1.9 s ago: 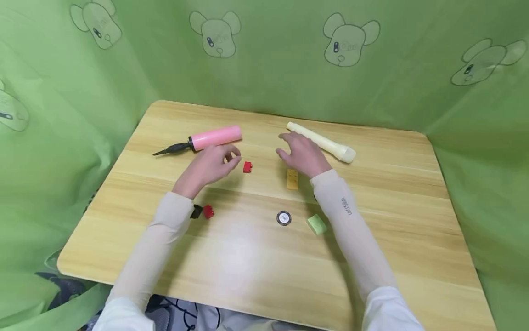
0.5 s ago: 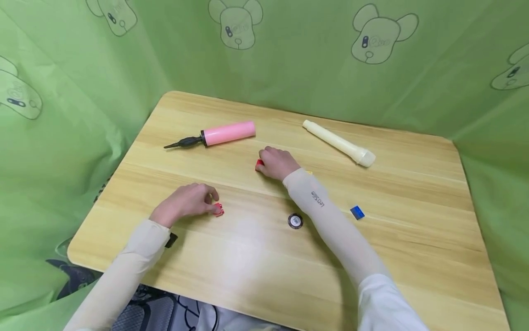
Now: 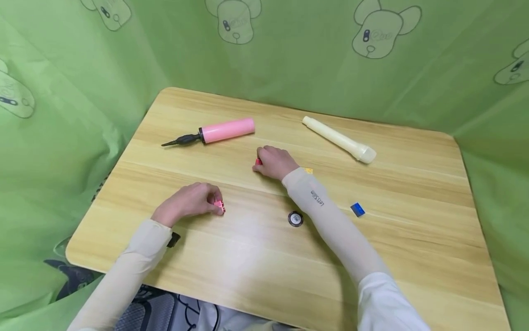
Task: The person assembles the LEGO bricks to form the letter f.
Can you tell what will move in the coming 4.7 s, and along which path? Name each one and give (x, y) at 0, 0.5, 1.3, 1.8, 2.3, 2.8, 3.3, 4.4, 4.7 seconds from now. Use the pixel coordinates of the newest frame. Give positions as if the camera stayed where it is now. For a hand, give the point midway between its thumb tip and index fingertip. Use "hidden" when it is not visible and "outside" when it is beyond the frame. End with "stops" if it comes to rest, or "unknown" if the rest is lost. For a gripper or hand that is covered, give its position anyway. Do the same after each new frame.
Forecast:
small red LEGO brick: (220, 206) (238, 192) (275, 159) (286, 152) (290, 151) (292, 156) (293, 159) stops
small red LEGO brick: (258, 163) (261, 164) (283, 155) (294, 148) (299, 148) (299, 152) (295, 152) stops
left hand: (235, 209) (254, 192) (289, 163) (301, 157) (304, 156) (308, 159) stops
right hand: (270, 165) (272, 167) (289, 155) (300, 150) (302, 153) (304, 156) (313, 150) (319, 181) (323, 174)

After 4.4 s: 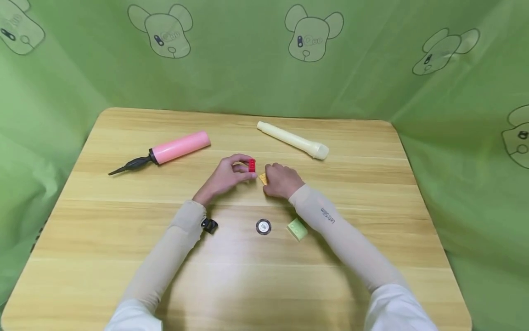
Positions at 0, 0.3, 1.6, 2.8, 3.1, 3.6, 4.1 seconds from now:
yellow LEGO plate: (264, 178) (264, 173) (256, 162) (254, 172) stops
right hand: (281, 184) (283, 177) (269, 165) (267, 176) stops

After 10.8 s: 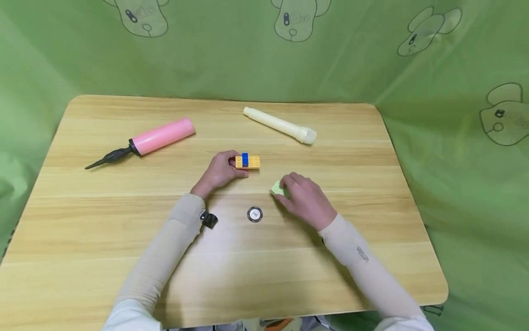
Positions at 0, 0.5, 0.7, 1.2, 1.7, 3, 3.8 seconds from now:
light green LEGO brick: (278, 188) (252, 155) (246, 154) (247, 159) (247, 160) (244, 147) (246, 151)
right hand: (292, 192) (268, 159) (261, 156) (260, 158) (261, 159) (258, 159) (258, 163)

